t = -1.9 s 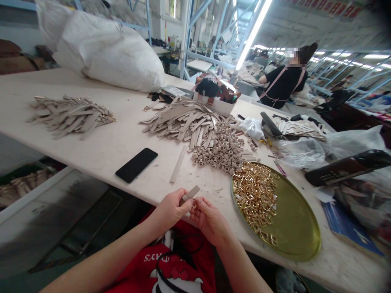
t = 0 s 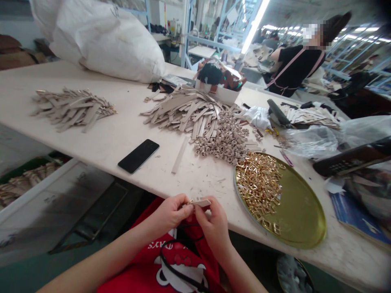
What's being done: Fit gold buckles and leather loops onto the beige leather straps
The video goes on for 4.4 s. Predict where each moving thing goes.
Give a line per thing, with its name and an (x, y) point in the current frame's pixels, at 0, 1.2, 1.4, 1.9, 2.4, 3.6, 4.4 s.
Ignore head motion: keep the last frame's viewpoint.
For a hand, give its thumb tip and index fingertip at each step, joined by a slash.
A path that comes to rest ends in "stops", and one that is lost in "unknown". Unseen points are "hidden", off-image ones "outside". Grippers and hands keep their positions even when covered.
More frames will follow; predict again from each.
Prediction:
beige leather strap: (199, 203) (196, 206) (196, 206) (193, 187) (188, 177) (180, 209) (188, 198)
gold buckle: (191, 203) hidden hidden hidden hidden (183, 214) (198, 194)
small beige leather loop: hidden hidden hidden (226, 161) (199, 177) hidden (195, 199)
left hand: (194, 207)/(187, 213) (195, 205)/(190, 210) (196, 204)/(191, 209) (195, 188)/(190, 195) (191, 182)/(188, 189) (188, 205)/(181, 201) (190, 204)/(190, 202)
right hand: (195, 206)/(196, 209) (255, 182)/(255, 182) (239, 165)/(237, 165) (225, 163)/(225, 165) (201, 176)/(201, 181) (190, 206)/(187, 209) (194, 197)/(194, 198)

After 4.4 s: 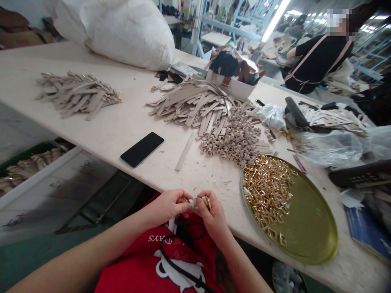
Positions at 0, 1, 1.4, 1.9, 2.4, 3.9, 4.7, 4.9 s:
beige leather strap: (193, 203) (189, 222) (190, 216) (189, 202) hidden (164, 147) stops
beige leather strap: (185, 151) (185, 151) (185, 151) (185, 151) (185, 151) (193, 194) stops
gold buckle: (205, 201) (201, 221) (203, 217) (199, 206) hidden (178, 135) stops
small beige leather loop: (199, 202) (196, 213) (195, 219) hidden hidden hidden hidden hidden
small beige leather loop: hidden hidden hidden hidden (212, 157) (206, 189) (204, 188) (202, 189)
left hand: (194, 207)/(194, 204) (193, 228)/(195, 222) (194, 224)/(185, 231) (194, 205)/(186, 215) (185, 143)/(181, 140) (185, 202)/(181, 209) (192, 196)/(189, 204) (194, 198)/(189, 206)
right hand: (199, 200)/(199, 201) (194, 223)/(193, 225) (195, 217)/(195, 217) (191, 203)/(187, 199) (212, 160)/(211, 155) (209, 190)/(206, 183) (206, 188)/(202, 183) (202, 192)/(199, 186)

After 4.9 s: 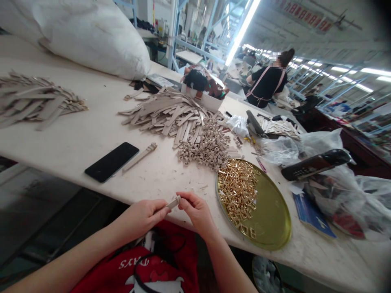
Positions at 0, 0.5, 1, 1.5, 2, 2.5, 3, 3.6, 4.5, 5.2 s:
beige leather strap: (173, 203) (177, 208) (180, 192) (179, 188) (173, 201) (172, 198) (173, 204) (175, 202) (174, 205) (176, 191)
gold buckle: hidden hidden hidden (220, 172) (173, 211) (174, 209) (176, 200) (167, 200) hidden hidden
small beige leather loop: (178, 199) (175, 210) hidden hidden hidden hidden hidden hidden hidden hidden
left hand: (171, 209)/(167, 218) (173, 215)/(176, 202) (175, 196)/(175, 205) (177, 192)/(177, 201) (172, 215)/(168, 219) (172, 212)/(170, 216) (171, 208)/(171, 215) (172, 205)/(166, 211) (175, 210)/(170, 216) (177, 193)/(173, 202)
right hand: (179, 201)/(175, 196) (176, 213)/(175, 210) (225, 171)/(224, 172) (221, 176)/(221, 177) (173, 215)/(173, 214) (174, 212)/(176, 208) (179, 201)/(178, 198) (175, 204)/(175, 207) (212, 171)/(211, 172) (180, 184)/(180, 190)

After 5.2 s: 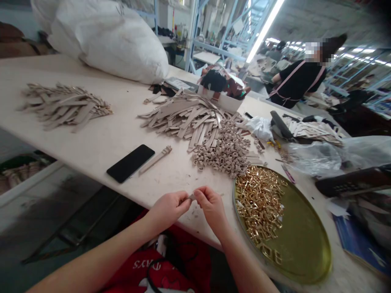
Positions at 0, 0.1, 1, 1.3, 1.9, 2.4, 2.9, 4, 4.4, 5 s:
beige leather strap: (191, 198) (189, 198) (184, 220) (186, 221) (183, 230) (181, 228) (179, 224) (153, 171) stops
beige leather strap: hidden hidden hidden hidden hidden hidden hidden hidden (192, 152) (172, 195)
beige leather strap: hidden hidden hidden hidden hidden hidden hidden hidden (189, 148) (184, 172)
gold buckle: hidden hidden (189, 224) (200, 219) (195, 228) (195, 229) (193, 230) (171, 161) stops
left hand: (192, 200)/(187, 209) (192, 202)/(188, 211) (185, 235)/(177, 229) (184, 248)/(181, 238) (185, 240)/(185, 236) (179, 244)/(183, 229) (176, 249)/(184, 232) (184, 135)/(182, 129) (193, 164)/(191, 166) (165, 197)/(163, 201)
right hand: (195, 191)/(194, 197) (193, 194)/(193, 199) (186, 241)/(184, 239) (189, 226)/(195, 225) (186, 233)/(183, 234) (186, 232)/(182, 233) (184, 239)/(181, 233) (192, 182)/(187, 181) (196, 181)/(191, 177) (199, 194)/(196, 188)

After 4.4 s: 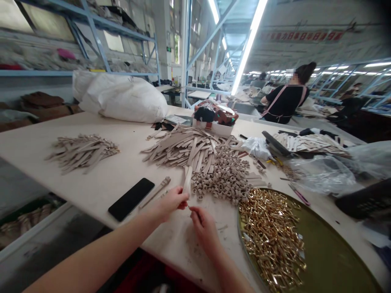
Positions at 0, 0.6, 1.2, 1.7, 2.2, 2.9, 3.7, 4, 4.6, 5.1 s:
beige leather strap: (188, 182) (168, 232) outside outside outside (182, 278) (192, 244) (198, 235) (202, 236) (190, 237)
beige leather strap: (189, 177) (182, 206) (178, 210) (174, 216) stops
left hand: (189, 195)/(188, 197) (161, 235)/(159, 240) (168, 241)/(169, 241) (191, 282)/(190, 278) (189, 277)/(189, 261) (180, 283)/(175, 288) (188, 252)/(188, 257) (194, 243)/(194, 249) (197, 247)/(198, 252) (190, 256)/(189, 256)
right hand: (194, 213)/(189, 209) (197, 229)/(195, 221) (247, 219)/(247, 219) (244, 216)/(245, 215) (234, 207)/(232, 205) (191, 273)/(194, 263) (243, 224)/(243, 225) (246, 220)/(245, 222) (247, 216)/(243, 217) (198, 264)/(194, 262)

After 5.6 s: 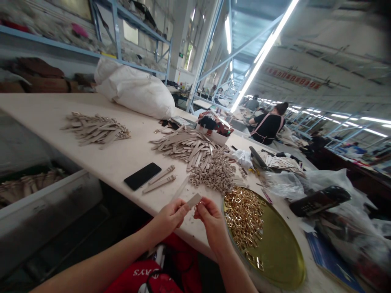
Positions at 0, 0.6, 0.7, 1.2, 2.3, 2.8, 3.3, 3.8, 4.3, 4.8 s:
beige leather strap: (192, 202) (188, 214) (187, 211) (192, 208) (191, 220) (192, 214) (191, 199) (192, 203) (193, 216) (192, 216)
gold buckle: (197, 208) (194, 211) (194, 208) (186, 210) (185, 215) hidden hidden hidden hidden (198, 218)
small beige leather loop: hidden hidden hidden hidden hidden hidden hidden (197, 201) (195, 214) (195, 219)
left hand: (189, 205)/(187, 212) (184, 215)/(181, 223) (184, 212)/(182, 220) (188, 210)/(185, 213) (188, 219)/(182, 224) (194, 215)/(185, 217) (193, 198)/(187, 207) (193, 203)/(190, 211) (193, 218)/(193, 224) (191, 219)/(191, 213)
right hand: (199, 206)/(198, 200) (196, 209)/(191, 200) (196, 207)/(192, 199) (189, 210)/(185, 206) (191, 222)/(191, 222) (192, 219)/(192, 222) (210, 185)/(209, 185) (197, 197)/(194, 203) (195, 215)/(192, 218) (202, 213)/(197, 219)

